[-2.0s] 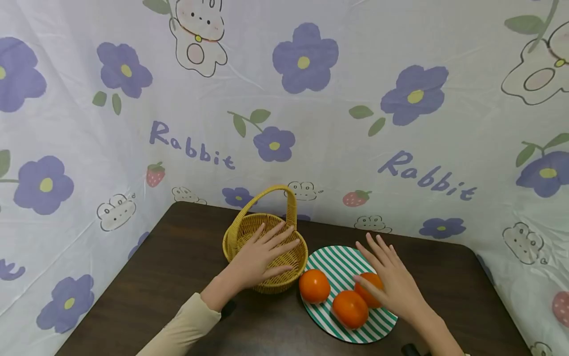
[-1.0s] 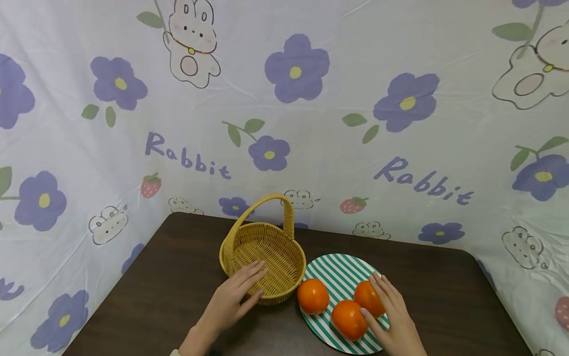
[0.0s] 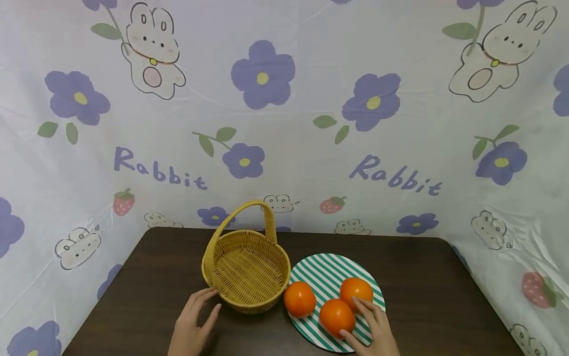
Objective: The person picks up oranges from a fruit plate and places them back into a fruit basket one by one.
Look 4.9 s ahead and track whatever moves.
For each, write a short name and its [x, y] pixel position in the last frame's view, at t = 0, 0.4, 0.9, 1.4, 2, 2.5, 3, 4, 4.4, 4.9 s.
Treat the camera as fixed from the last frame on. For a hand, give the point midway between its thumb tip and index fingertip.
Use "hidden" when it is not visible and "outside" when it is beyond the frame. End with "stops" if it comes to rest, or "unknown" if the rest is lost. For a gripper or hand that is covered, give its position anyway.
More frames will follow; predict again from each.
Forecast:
orange: [337, 318] [337, 318] [335, 318] [335, 317] [336, 312] [335, 298] [326, 289] [311, 279] [303, 269] [298, 266]
left hand: [230, 286] [223, 275] [226, 272] stops
right hand: [345, 301] [338, 307] [334, 305] [333, 303] [335, 299] [334, 286] [327, 277] [312, 265] [306, 256] [300, 253]

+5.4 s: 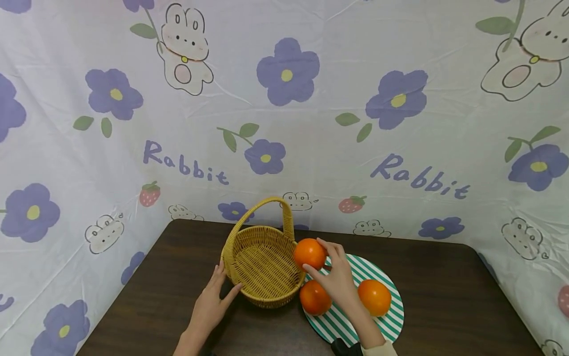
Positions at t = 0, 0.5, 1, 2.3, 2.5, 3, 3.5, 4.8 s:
orange: [309, 255] [297, 254] [291, 255] [271, 266] stops
right hand: [311, 246] [301, 246] [295, 245] [298, 244] [301, 245] [313, 252] [314, 264] [317, 282]

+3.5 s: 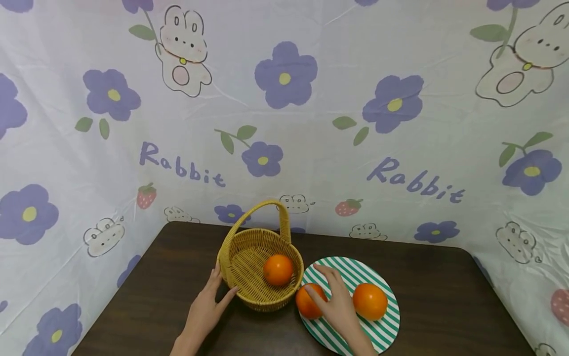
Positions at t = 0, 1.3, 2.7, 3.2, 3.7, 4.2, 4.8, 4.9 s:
orange: [311, 301] [311, 301] [311, 300] [315, 292] [313, 282] [303, 274] [289, 273] [285, 273]
right hand: [310, 266] [314, 285] [311, 285] [314, 278] [313, 269] [303, 262] [290, 260] [287, 261]

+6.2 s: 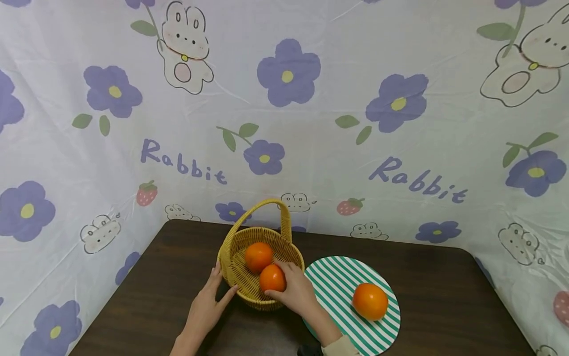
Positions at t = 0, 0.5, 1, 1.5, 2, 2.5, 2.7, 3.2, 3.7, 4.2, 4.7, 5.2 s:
right hand: [275, 265] [274, 267] [279, 266] [298, 264] [317, 273] [333, 277] [338, 281] [356, 287] [365, 290] [370, 287] [367, 285] [364, 282]

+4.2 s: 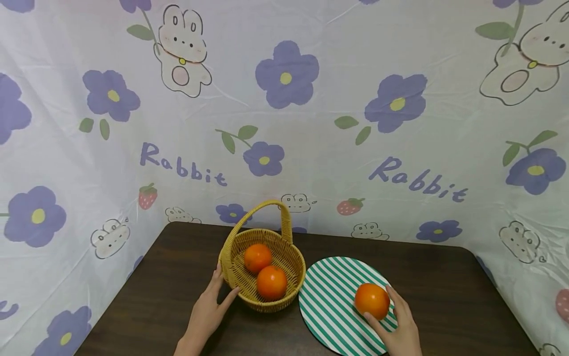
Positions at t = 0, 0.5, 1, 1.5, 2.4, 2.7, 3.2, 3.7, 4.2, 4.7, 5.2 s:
orange: [372, 302] [372, 301] [371, 301] [365, 299] [339, 281] [331, 278] [320, 271] [310, 266] [298, 267] [293, 266] [287, 270]
right hand: [371, 288] [368, 285] [365, 282] [360, 281] [335, 266] [328, 263] [317, 257] [308, 254] [297, 254] [291, 254] [287, 257]

